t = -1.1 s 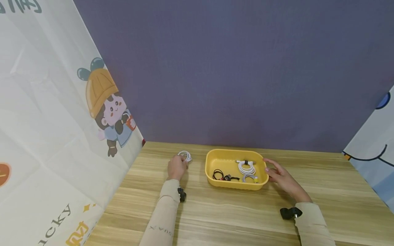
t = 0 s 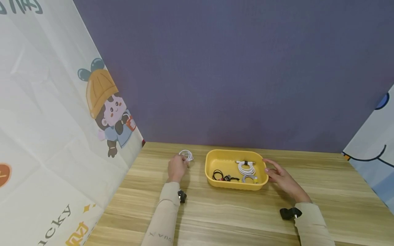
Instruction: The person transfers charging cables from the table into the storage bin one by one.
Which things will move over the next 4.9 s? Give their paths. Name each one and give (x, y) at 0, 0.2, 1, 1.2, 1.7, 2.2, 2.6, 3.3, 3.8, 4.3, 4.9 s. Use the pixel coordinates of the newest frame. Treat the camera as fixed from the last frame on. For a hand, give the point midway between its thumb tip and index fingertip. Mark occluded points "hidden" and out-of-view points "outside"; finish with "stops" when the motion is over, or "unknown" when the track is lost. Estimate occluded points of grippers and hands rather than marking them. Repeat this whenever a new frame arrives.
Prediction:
coiled white charging cable: (186, 155) (186, 155) (189, 155) (189, 155) (191, 154) (193, 153) (195, 153) (199, 152) (202, 152) (206, 152) (212, 154)
left hand: (189, 162) (190, 162) (192, 162) (193, 162) (194, 161) (196, 161) (198, 160) (202, 159) (206, 160) (210, 161) (216, 162)

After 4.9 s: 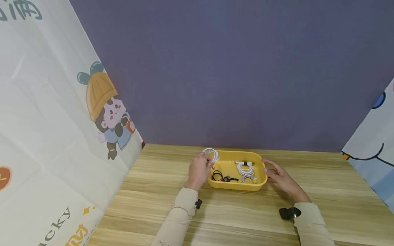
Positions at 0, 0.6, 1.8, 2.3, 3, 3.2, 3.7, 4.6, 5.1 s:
coiled white charging cable: (211, 154) (216, 155) (224, 159) (226, 160) (229, 160) stops
left hand: (215, 163) (221, 163) (230, 167) (232, 169) (234, 168) (234, 168) (232, 170) (231, 170) (233, 167)

